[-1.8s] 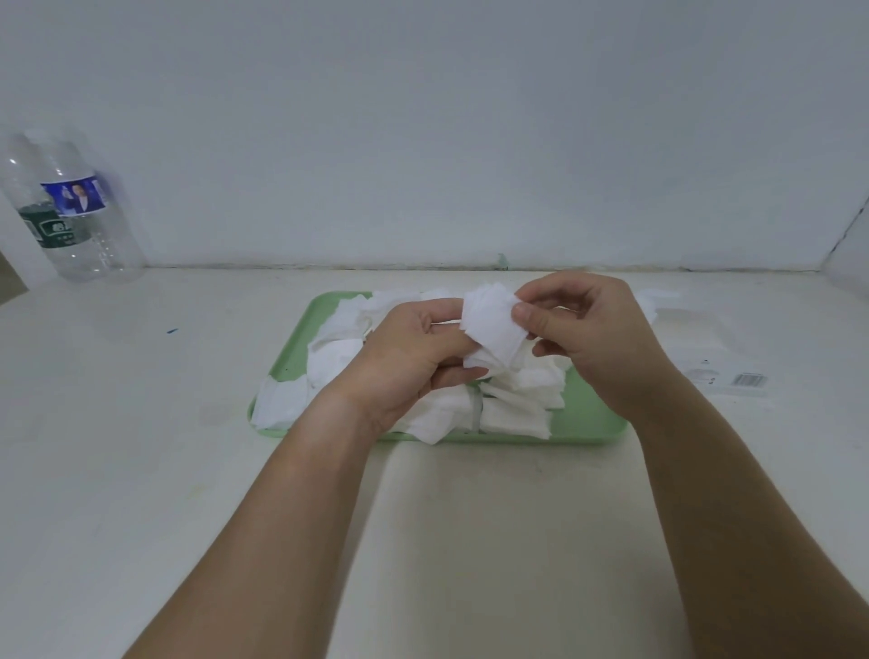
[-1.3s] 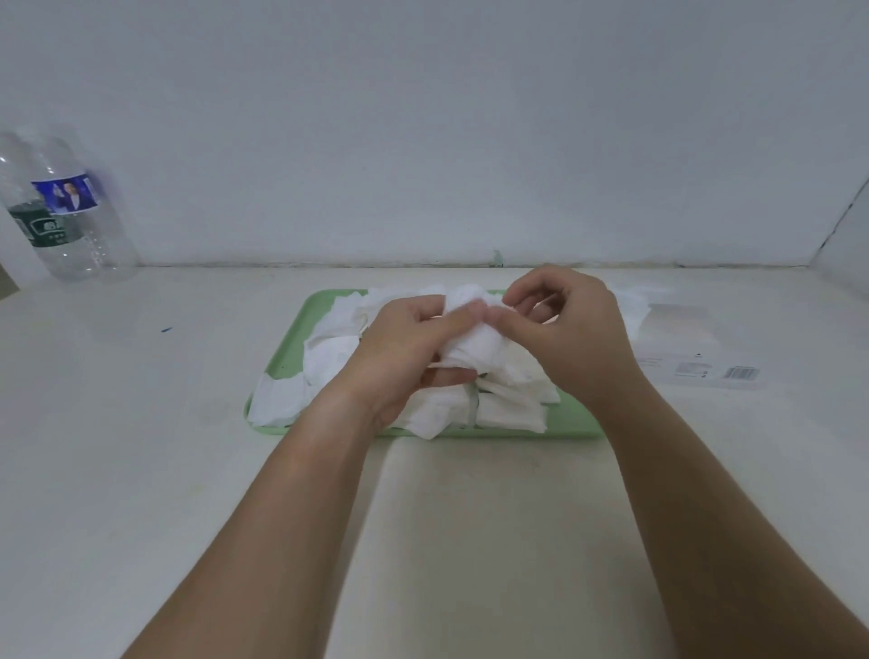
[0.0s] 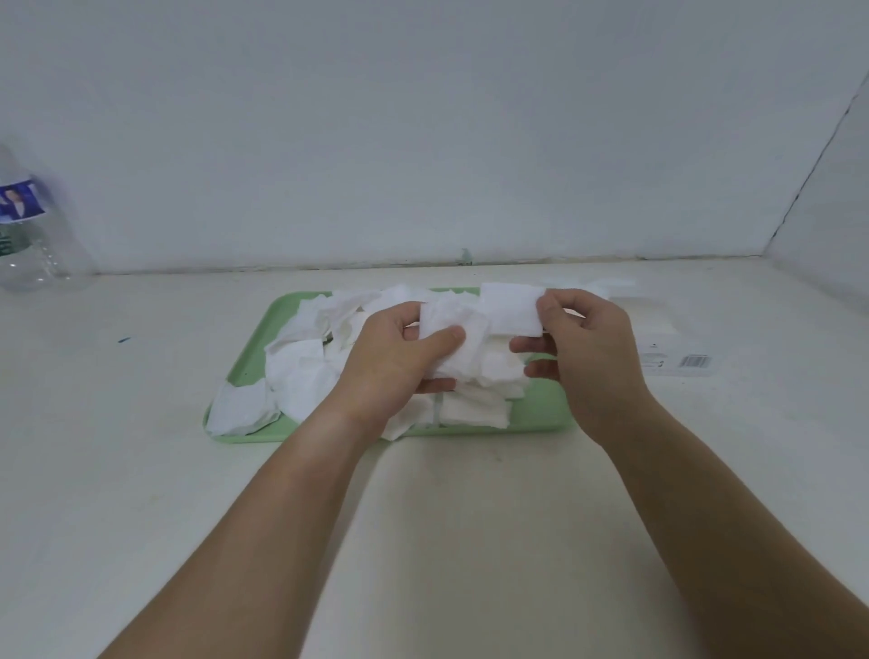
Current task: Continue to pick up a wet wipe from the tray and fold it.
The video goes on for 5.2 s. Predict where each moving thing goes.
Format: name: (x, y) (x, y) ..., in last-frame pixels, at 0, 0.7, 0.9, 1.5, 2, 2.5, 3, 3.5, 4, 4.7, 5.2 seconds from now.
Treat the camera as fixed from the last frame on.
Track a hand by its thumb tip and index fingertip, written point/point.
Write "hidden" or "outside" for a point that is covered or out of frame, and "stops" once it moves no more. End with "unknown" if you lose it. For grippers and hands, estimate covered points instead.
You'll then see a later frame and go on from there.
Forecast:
stack of white wet wipes: (454, 338) (472, 347) (475, 352) (410, 313) (423, 319) (448, 334) (464, 342) (473, 362) (466, 345) (475, 344) (480, 344)
white wet wipe: (512, 308) (489, 344) hidden hidden hidden hidden hidden hidden hidden hidden hidden
white wet wipe: hidden hidden hidden (501, 369) (510, 324) (511, 323) (491, 354) hidden hidden hidden hidden
left hand: (457, 329)/(463, 318) (476, 341)/(492, 342) (461, 321)/(490, 344) (410, 309)/(418, 302) (423, 316)/(433, 310) (453, 335)/(464, 327) (464, 340)/(487, 333) (472, 318)/(484, 337) (451, 312)/(467, 320) (453, 304)/(469, 325) (456, 310)/(475, 327)
right hand: (547, 296)/(535, 301) (501, 330)/(490, 324) (492, 334)/(501, 329) (497, 396)/(487, 359) (544, 299)/(533, 305) (521, 309)/(513, 296) (495, 355)/(503, 323) (477, 362)/(507, 323) (485, 344)/(509, 323) (495, 332)/(495, 331) (496, 334)/(499, 333)

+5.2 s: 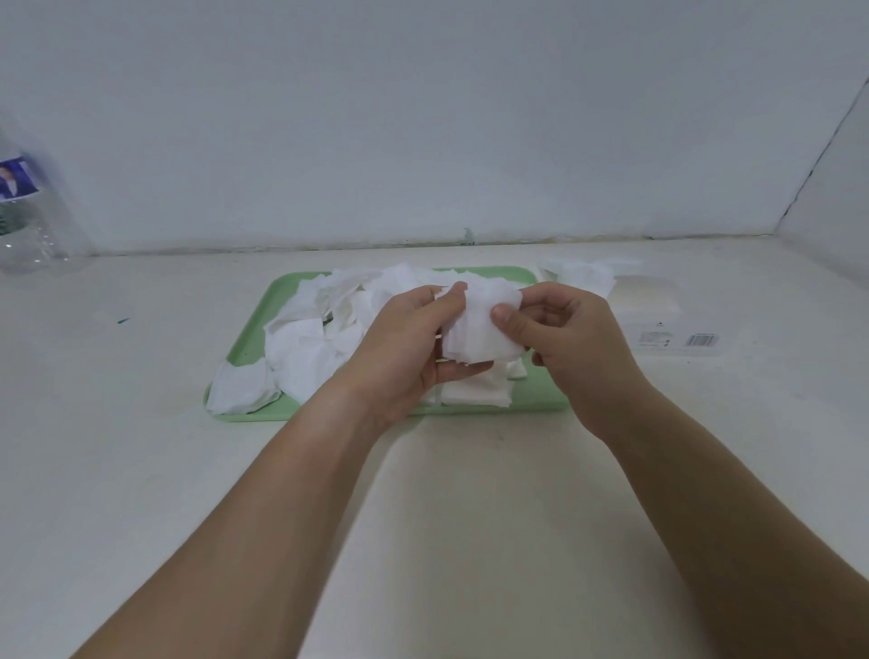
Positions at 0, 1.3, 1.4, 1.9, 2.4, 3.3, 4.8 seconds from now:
stack of white wet wipes: (482, 321) (432, 289) (444, 302) (480, 319) (474, 329) (411, 280) (456, 312)
white wet wipe: hidden (505, 278) (498, 292) (499, 327) hidden hidden hidden
white wet wipe: hidden hidden hidden hidden hidden (471, 325) (489, 329)
left hand: (458, 286)/(477, 305) (439, 297)/(425, 277) (456, 308)/(446, 285) (472, 324)/(482, 303) (472, 292)/(480, 316) (406, 281)/(412, 284) (440, 307)/(453, 315)
right hand: (499, 311)/(501, 309) (520, 270)/(511, 266) (516, 286)/(506, 275) (498, 320)/(498, 318) (484, 311)/(516, 320) (484, 323)/(476, 317) (470, 302)/(484, 287)

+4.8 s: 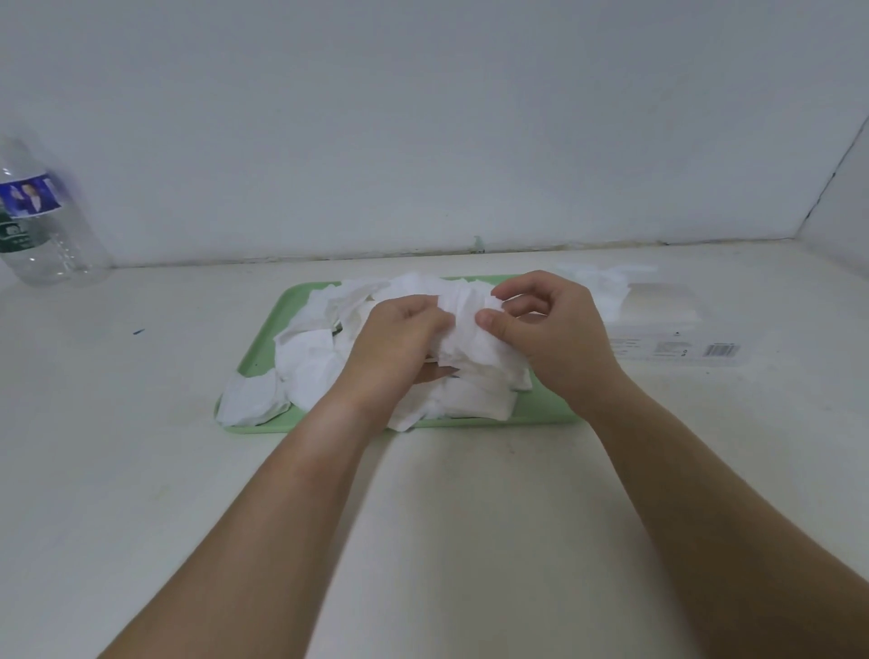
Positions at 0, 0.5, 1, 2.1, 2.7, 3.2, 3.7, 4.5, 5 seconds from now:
stack of white wet wipes: (466, 323) (442, 313) (435, 307) (482, 343) (437, 293) (251, 281) (246, 296) (307, 318) (330, 343)
white wet wipe: (500, 340) (495, 325) (513, 304) (494, 340) hidden hidden hidden hidden hidden
white wet wipe: hidden hidden hidden hidden hidden (306, 359) (304, 319) (325, 315) (343, 342)
left hand: (450, 318)/(463, 326) (461, 321)/(441, 300) (434, 295)/(429, 292) (468, 302)/(492, 323) (432, 289)/(439, 274) (245, 283)/(250, 277) (237, 300)/(247, 293) (312, 318)/(315, 295) (334, 335)/(343, 313)
right hand: (480, 313)/(494, 297) (491, 286)/(483, 301) (519, 305)/(528, 276) (487, 336)/(512, 299) (472, 299)/(477, 271) (330, 319)/(316, 319) (323, 306)/(302, 290) (347, 310)/(348, 277) (348, 330)/(358, 261)

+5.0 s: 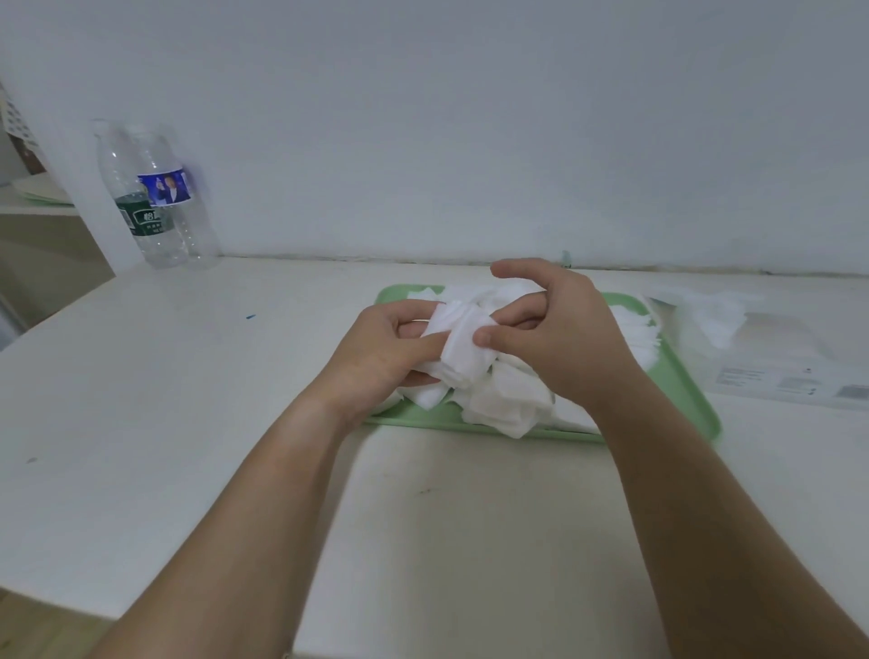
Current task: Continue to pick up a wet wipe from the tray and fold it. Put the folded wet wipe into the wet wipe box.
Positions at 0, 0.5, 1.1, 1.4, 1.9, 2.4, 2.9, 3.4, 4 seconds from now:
stack of white wet wipes: (455, 345) (454, 346) (316, 284) (328, 286) (348, 283) (431, 298) (457, 322) (579, 307) (828, 274)
small clump of white wet wipes: (369, 390) (369, 390) (369, 390) (361, 389) (399, 334) (459, 333) (472, 330) hidden hidden
left hand: (460, 338)/(466, 317) (461, 320)/(469, 324) (322, 285)/(324, 284) (334, 284)/(337, 280) (350, 284)/(346, 272) (456, 317)/(441, 283) (459, 333)/(463, 298) (606, 335)/(580, 274) (797, 287)/(745, 254)
right hand: (477, 334)/(490, 268) (465, 330)/(492, 282) (383, 365)/(369, 358) (367, 387)/(354, 346) (419, 324)/(409, 309) (486, 329)/(473, 305) (491, 326)/(496, 295) (606, 311)/(588, 233) (817, 285)/(806, 261)

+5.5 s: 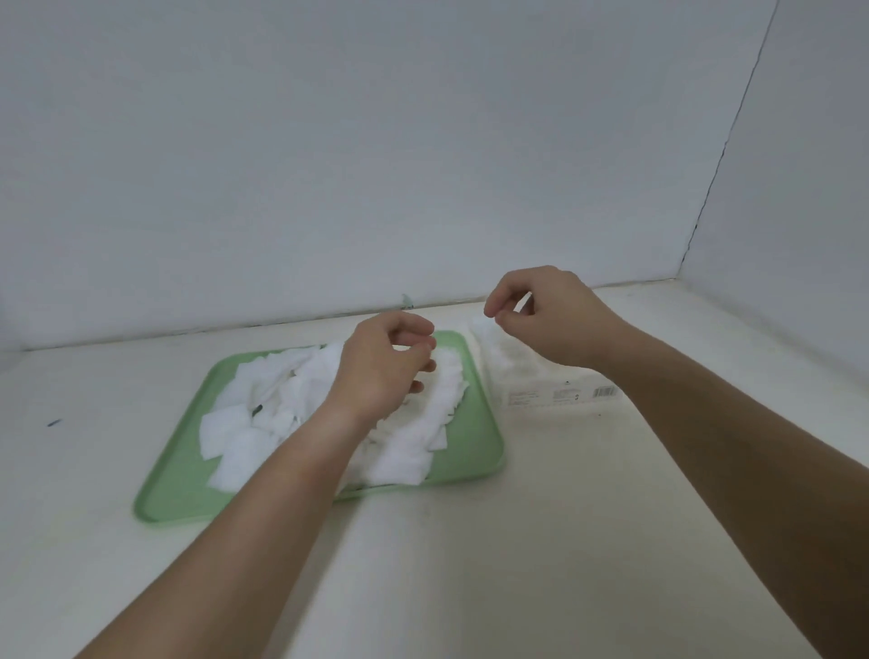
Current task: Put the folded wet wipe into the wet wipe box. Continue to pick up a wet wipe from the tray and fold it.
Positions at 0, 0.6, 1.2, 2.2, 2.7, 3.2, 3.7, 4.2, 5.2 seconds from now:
stack of white wet wipes: hidden (411, 416) (394, 408) (358, 396) (383, 421) (405, 423) (332, 374) (345, 387) (401, 413)
white wet wipe: hidden hidden hidden (435, 368) (407, 405) (408, 422) hidden hidden hidden
white wet wipe: hidden hidden hidden hidden hidden hidden (400, 438) (415, 382) (409, 413)
left hand: (423, 343)/(428, 331) (376, 410)/(391, 404) (406, 411)/(401, 376) (359, 393)/(359, 377) (390, 414)/(392, 396) (394, 408)/(417, 403) (330, 377)/(332, 359) (344, 389)/(344, 371) (378, 394)/(408, 396)
right hand: (504, 308)/(488, 316) (428, 397)/(427, 400) (410, 380)/(405, 382) (460, 365)/(453, 365) (411, 381)/(402, 372) (394, 409)/(414, 378) (408, 422)/(411, 420) (436, 384)/(436, 382) (398, 398)/(426, 391)

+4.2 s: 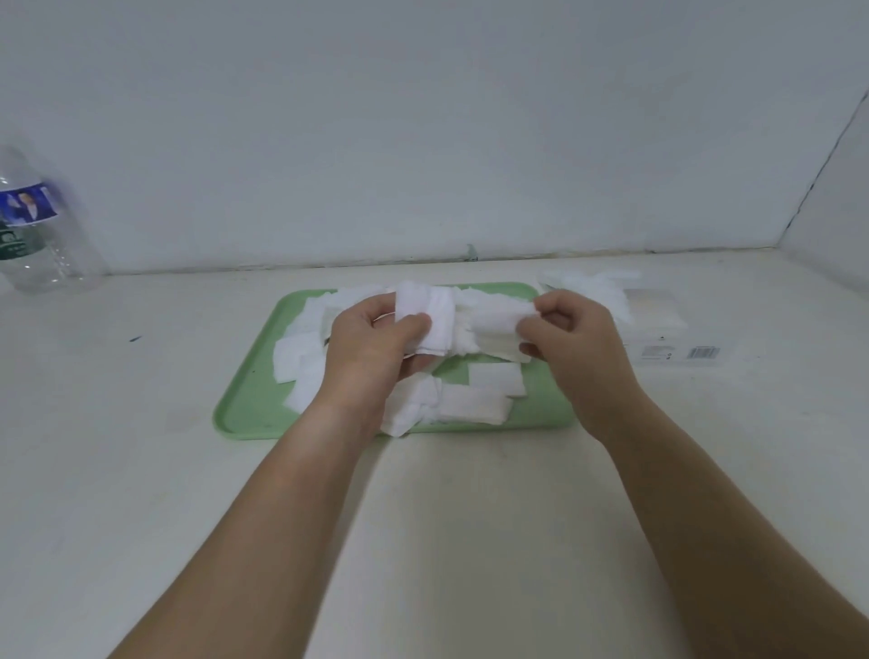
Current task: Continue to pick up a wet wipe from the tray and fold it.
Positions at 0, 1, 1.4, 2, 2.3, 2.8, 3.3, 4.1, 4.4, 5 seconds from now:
stack of white wet wipes: (425, 318) (485, 349) (428, 314) (432, 318) (437, 329) (456, 340) (473, 357) (428, 322) (419, 318) (470, 339)
white wet wipe: (501, 318) (495, 348) hidden hidden hidden hidden hidden hidden hidden hidden
white wet wipe: (497, 378) (497, 378) (497, 378) (488, 378) (503, 319) (475, 341) (477, 357) hidden hidden hidden
white wet wipe: (472, 404) (472, 404) (472, 404) (472, 404) (472, 404) (472, 404) (469, 398) (465, 392) (478, 347) (486, 352)
left hand: (424, 320)/(425, 302) (464, 326)/(493, 331) (430, 310)/(416, 289) (434, 313)/(418, 292) (441, 323)/(426, 304) (466, 345)/(470, 326) (465, 308)/(485, 337) (428, 309)/(415, 297) (423, 308)/(410, 296) (475, 338)/(466, 316)
right hand: (522, 323)/(524, 320) (483, 332)/(512, 328) (512, 355)/(511, 357) (503, 371)/(504, 375) (522, 326)/(519, 314) (484, 342)/(480, 335) (479, 351)/(504, 345) (479, 396)/(470, 379) (492, 348)/(486, 338) (484, 338)/(499, 322)

